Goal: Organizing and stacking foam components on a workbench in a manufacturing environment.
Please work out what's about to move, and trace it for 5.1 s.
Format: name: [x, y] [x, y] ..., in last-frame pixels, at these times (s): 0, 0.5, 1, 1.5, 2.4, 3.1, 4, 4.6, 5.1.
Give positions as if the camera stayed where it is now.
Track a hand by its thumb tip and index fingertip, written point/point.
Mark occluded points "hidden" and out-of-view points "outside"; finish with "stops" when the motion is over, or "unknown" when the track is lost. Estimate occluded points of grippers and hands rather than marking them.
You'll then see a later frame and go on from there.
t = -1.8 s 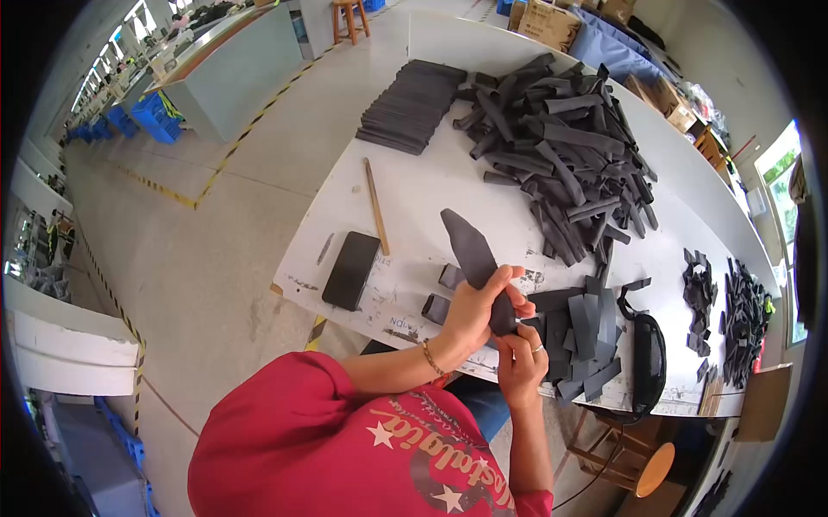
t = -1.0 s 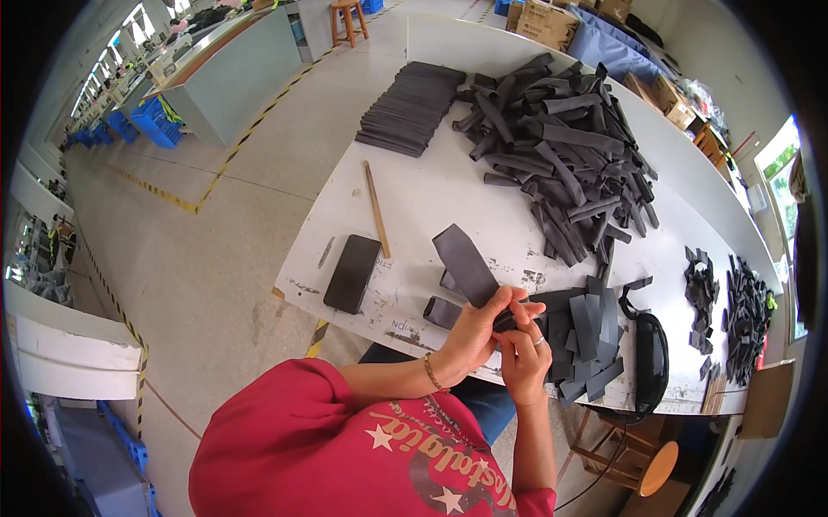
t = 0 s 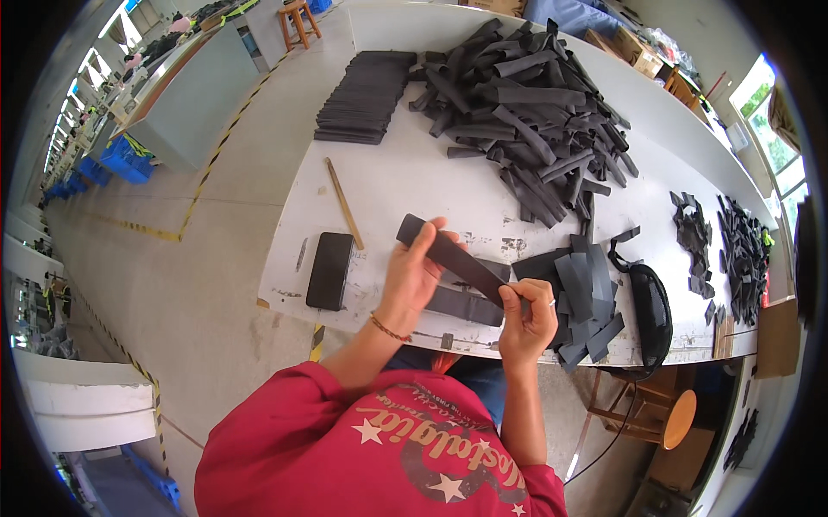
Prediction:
dark gray fabric sleeve: [455, 261] [453, 266] [479, 264] stops
dark gray fabric sleeve: hidden hidden hidden [518, 202] [472, 207] [472, 219] [478, 230] [466, 228] [459, 235]
flat black foam strip: hidden hidden hidden [555, 278] [510, 280] [514, 283] [523, 271] [499, 283] [496, 286]
left hand: [423, 224]/[444, 220] [433, 239]/[429, 236] [459, 224]/[454, 220] [531, 205]/[524, 215] [471, 211]/[481, 214] [473, 225]/[484, 224] [485, 239]/[494, 233] [504, 248]/[517, 252] [495, 251]/[511, 253]
right hand: [509, 286]/[512, 292] [505, 261]/[509, 268] [541, 274]/[550, 272] [559, 299]/[562, 294] [496, 298]/[516, 289] [502, 302]/[524, 270] [521, 279]/[528, 266] [489, 291]/[503, 278] [494, 291]/[503, 280]

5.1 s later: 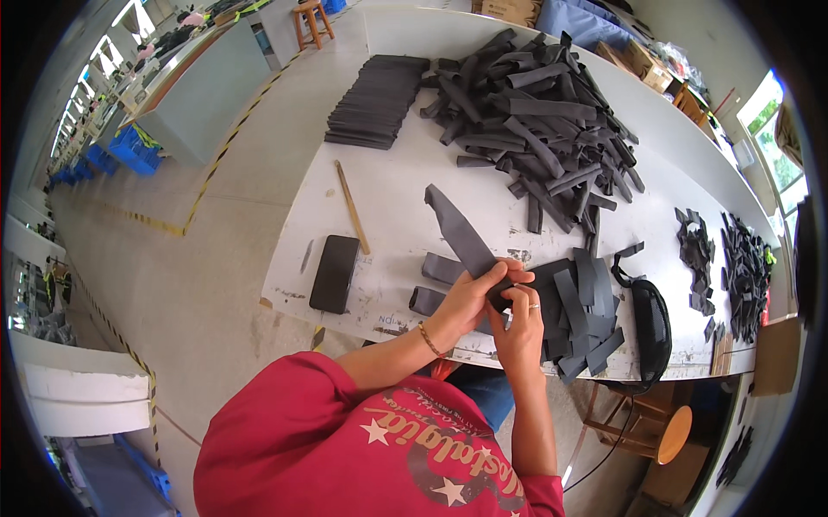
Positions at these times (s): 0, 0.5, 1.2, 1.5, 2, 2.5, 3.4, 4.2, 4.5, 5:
dark gray fabric sleeve: [468, 246] [469, 248] [472, 256] [468, 265] [472, 254] [477, 260] [464, 312] stops
dark gray fabric sleeve: [534, 213] [534, 213] [534, 213] [534, 213] [534, 213] [534, 213] [534, 213] [534, 213] [549, 218] [518, 224]
dark gray fabric sleeve: hidden hidden hidden hidden [551, 204] [551, 204] [551, 204] [551, 204] [551, 204] [535, 221]
flat black foam strip: hidden hidden hidden hidden hidden hidden hidden [559, 295] [592, 290] [536, 299]
left hand: [502, 262]/[518, 265] [493, 251]/[515, 254] [457, 235]/[469, 227] [452, 246]/[459, 241] [439, 226]/[446, 225] [450, 234]/[452, 233] [432, 297]/[420, 292] [532, 214]/[524, 215] [545, 212]/[527, 207] [505, 232]/[503, 229]
right hand: [500, 302]/[509, 292] [504, 310]/[511, 309] [509, 310]/[513, 306] [509, 314]/[512, 310] [541, 298]/[547, 296] [515, 283]/[521, 276] [495, 326]/[512, 320] [563, 313]/[568, 309] [595, 307]/[599, 297] [530, 316]/[540, 312]

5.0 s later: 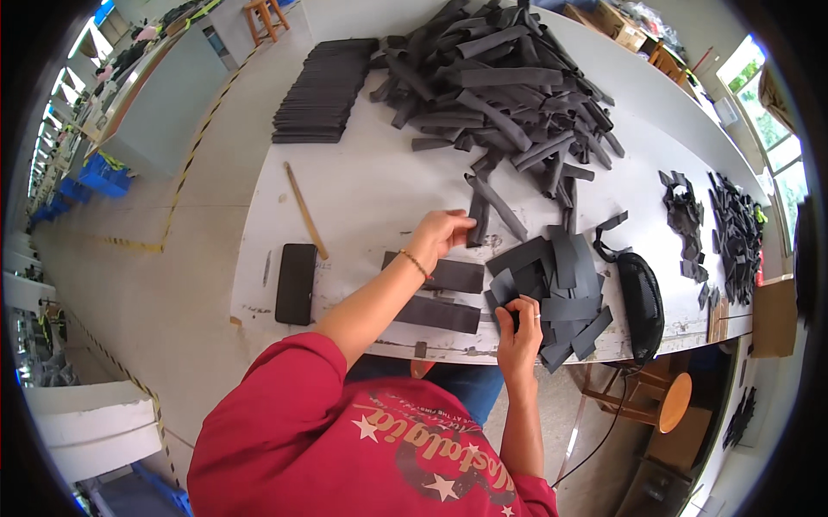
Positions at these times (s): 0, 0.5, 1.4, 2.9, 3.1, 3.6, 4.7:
dark gray fabric sleeve: [479, 213] [416, 232] [434, 245] [412, 264] [404, 268] [401, 271] [402, 262]
dark gray fabric sleeve: [498, 207] [451, 227] stops
left hand: [470, 219]/[468, 215] [440, 227]/[448, 227] [460, 248]/[469, 238] [434, 248]/[462, 248] [432, 258]/[460, 262] [433, 267]/[458, 277] [416, 252]/[445, 249]
right hand: [501, 311]/[512, 306] [502, 313]/[506, 289] [505, 300]/[501, 278] [475, 326]/[480, 324] [469, 325]/[475, 325] [462, 320]/[467, 321] [465, 302]/[471, 291]

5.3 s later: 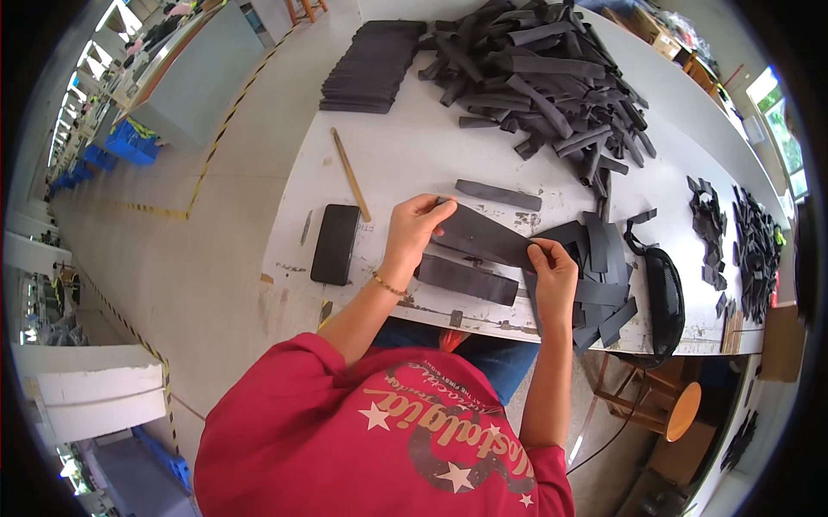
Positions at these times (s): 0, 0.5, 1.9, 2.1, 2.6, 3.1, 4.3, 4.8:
dark gray fabric sleeve: [483, 237] [473, 235] [442, 235] stops
dark gray fabric sleeve: [498, 195] [498, 195] [480, 191] [484, 198] [493, 208] [487, 204] [489, 201] [480, 201]
flat black foam strip: hidden hidden [554, 263] [527, 256] [513, 257] [525, 256] [518, 260] [511, 264]
left hand: [448, 200]/[450, 204] [453, 206]/[446, 198] [477, 190]/[489, 195] [483, 193]/[493, 194] [492, 200]/[496, 199] [494, 211]/[494, 193] [508, 220]/[515, 200] [513, 222]/[528, 221]
right hand: [529, 246]/[531, 247] [520, 248]/[528, 246] [540, 260]/[558, 255] [521, 272]/[538, 257] [521, 277]/[525, 253] [529, 272]/[539, 245] [515, 271]/[535, 244] [502, 263]/[519, 249]

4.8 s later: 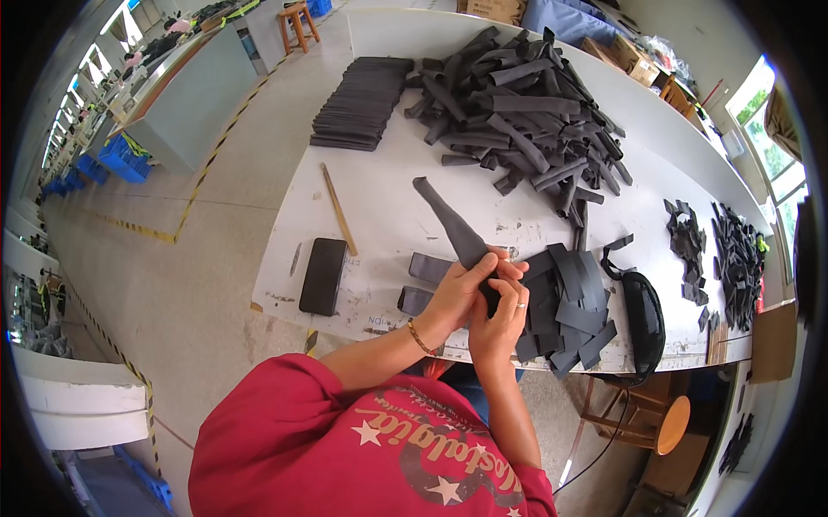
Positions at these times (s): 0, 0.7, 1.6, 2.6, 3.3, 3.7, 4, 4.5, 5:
dark gray fabric sleeve: [459, 237] [448, 245] [447, 254] [451, 253] [454, 259] [453, 263] [454, 266] [449, 258] [453, 264]
left hand: [491, 254]/[506, 254] [475, 259]/[492, 264] [460, 245]/[487, 254] [464, 251]/[489, 250] [423, 213]/[428, 214] [428, 217]/[425, 214] [421, 218]/[427, 212] [433, 229]/[458, 236] [426, 226]/[449, 234]
right hand: [481, 293]/[497, 280] [475, 312]/[486, 298] [490, 318]/[496, 316] [490, 310]/[496, 307] [490, 313]/[498, 311] [487, 315]/[494, 313] [486, 316]/[493, 314] [478, 299]/[489, 298] [508, 287]/[507, 286]

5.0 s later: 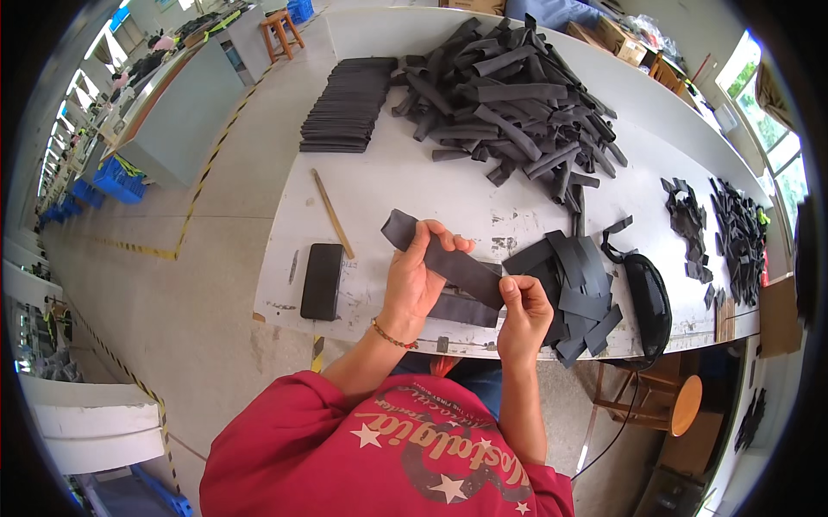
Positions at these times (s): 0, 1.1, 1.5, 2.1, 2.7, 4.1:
dark gray fabric sleeve: [446, 261] [455, 308] [449, 309] stops
heap of dark fabric sleeves: [510, 103] [510, 103] [510, 103] [508, 104] [483, 140] [484, 148]
left hand: [417, 224]/[440, 231] [418, 292]/[415, 288] [436, 186]/[433, 183] [521, 107]/[521, 77] [460, 188]/[468, 174] [398, 232]/[394, 239]
right hand: [506, 280]/[505, 279] [491, 317]/[505, 310] [567, 299]/[582, 285] [561, 311]/[570, 294] [563, 300]/[570, 286] [548, 270]/[550, 269]

